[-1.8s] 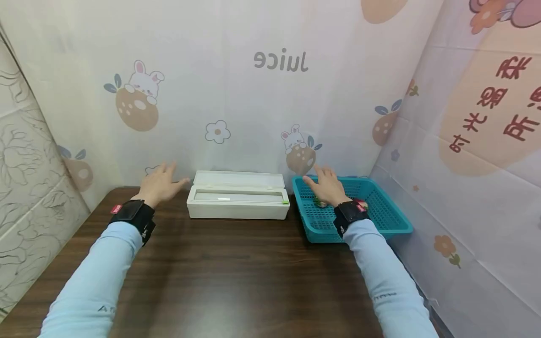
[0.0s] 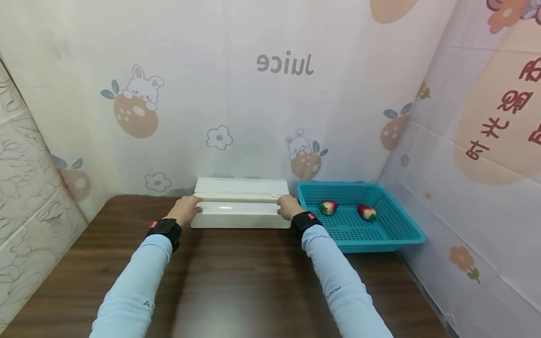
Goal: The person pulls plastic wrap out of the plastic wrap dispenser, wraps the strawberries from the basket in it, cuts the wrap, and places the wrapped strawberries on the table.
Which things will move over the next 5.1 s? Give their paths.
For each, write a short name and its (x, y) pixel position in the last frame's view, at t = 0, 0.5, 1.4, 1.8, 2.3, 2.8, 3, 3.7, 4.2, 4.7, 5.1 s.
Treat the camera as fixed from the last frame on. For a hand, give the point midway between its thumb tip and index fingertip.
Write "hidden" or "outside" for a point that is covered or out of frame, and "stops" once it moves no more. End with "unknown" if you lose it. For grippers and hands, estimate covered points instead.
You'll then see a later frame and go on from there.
left hand: (209, 206) (213, 211) (212, 209) (213, 208) (213, 202) (214, 202) (214, 202) (217, 203) (215, 202) (214, 193) (213, 186)
right hand: (286, 212) (286, 212) (289, 210) (288, 210) (287, 203) (281, 202) (282, 203) (285, 205) (287, 202) (290, 193) (291, 187)

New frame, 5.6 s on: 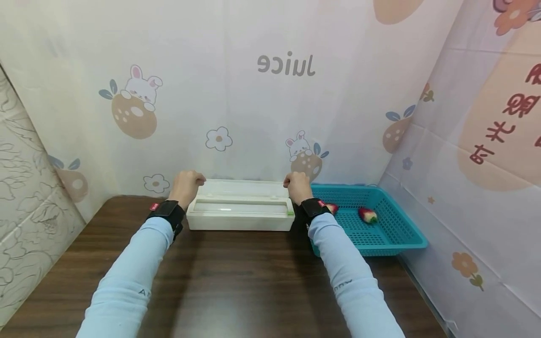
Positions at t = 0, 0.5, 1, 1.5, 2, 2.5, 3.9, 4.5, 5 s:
clear plastic wrap: (243, 195) (243, 192) (243, 188) (244, 187) (242, 191) (241, 207) (238, 254) stops
left hand: (210, 181) (210, 173) (208, 165) (206, 162) (203, 170) (196, 202) (197, 295) stops
right hand: (293, 183) (297, 176) (299, 170) (300, 167) (298, 179) (301, 210) (298, 288) (292, 292) (294, 295)

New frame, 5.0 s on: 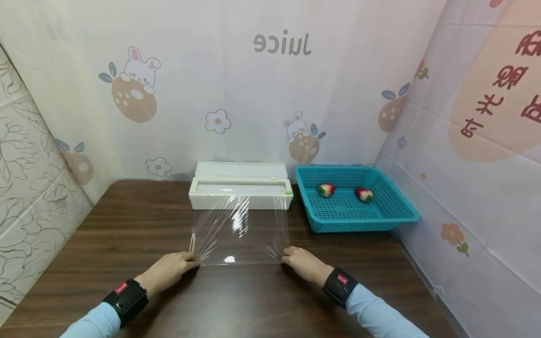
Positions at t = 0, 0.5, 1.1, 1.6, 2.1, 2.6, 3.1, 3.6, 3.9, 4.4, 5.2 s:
red and white strawberry: (325, 190) (325, 190) (325, 190) (325, 190) (325, 190) (325, 187) (325, 194) (325, 191) (326, 175) (300, 189) (252, 264)
left hand: (200, 266) (199, 267) (201, 269) (217, 275) (219, 278) (222, 275) (228, 276) (228, 278) (230, 279) (235, 273) (251, 262)
right hand: (293, 265) (293, 266) (293, 267) (303, 227) (337, 180) (334, 187) (334, 196) (333, 193) (333, 180) (305, 194) (259, 272)

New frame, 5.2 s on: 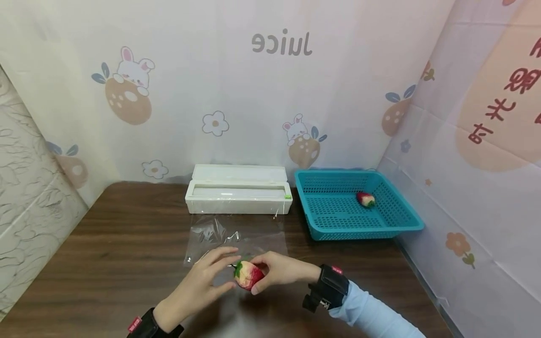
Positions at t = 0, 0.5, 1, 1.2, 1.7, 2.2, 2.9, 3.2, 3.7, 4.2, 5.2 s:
red and white strawberry: (248, 275) (246, 279) (241, 253) (241, 247) (240, 238) (238, 242) stops
left hand: (246, 274) (250, 283) (243, 257) (243, 250) (246, 240) (245, 244) (246, 243) (244, 244) (246, 243) (235, 252) (239, 266)
right hand: (255, 284) (254, 286) (252, 255) (250, 250) (249, 240) (247, 244) stops

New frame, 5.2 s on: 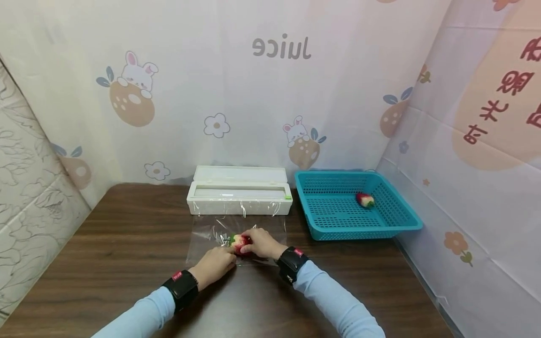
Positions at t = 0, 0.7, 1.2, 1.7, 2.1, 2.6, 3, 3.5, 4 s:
left hand: (241, 266) (240, 258) (242, 254) (241, 255) (241, 254) (244, 251) (242, 248) (243, 247) (241, 243)

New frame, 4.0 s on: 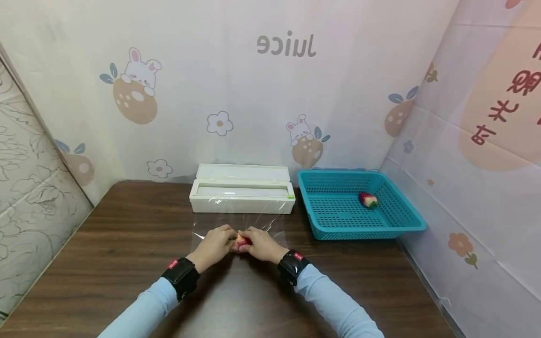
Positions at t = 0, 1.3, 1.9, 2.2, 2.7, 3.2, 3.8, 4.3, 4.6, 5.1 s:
red and white strawberry: (243, 241) (244, 237) (245, 233) (247, 231) (248, 230) (246, 229) (245, 227) stops
left hand: (243, 241) (245, 243) (246, 235) (249, 236) (250, 232) (250, 231) (250, 230) (252, 225) stops
right hand: (246, 241) (249, 234) (252, 228) (254, 226) (256, 224) (255, 224) (254, 230) (255, 227) stops

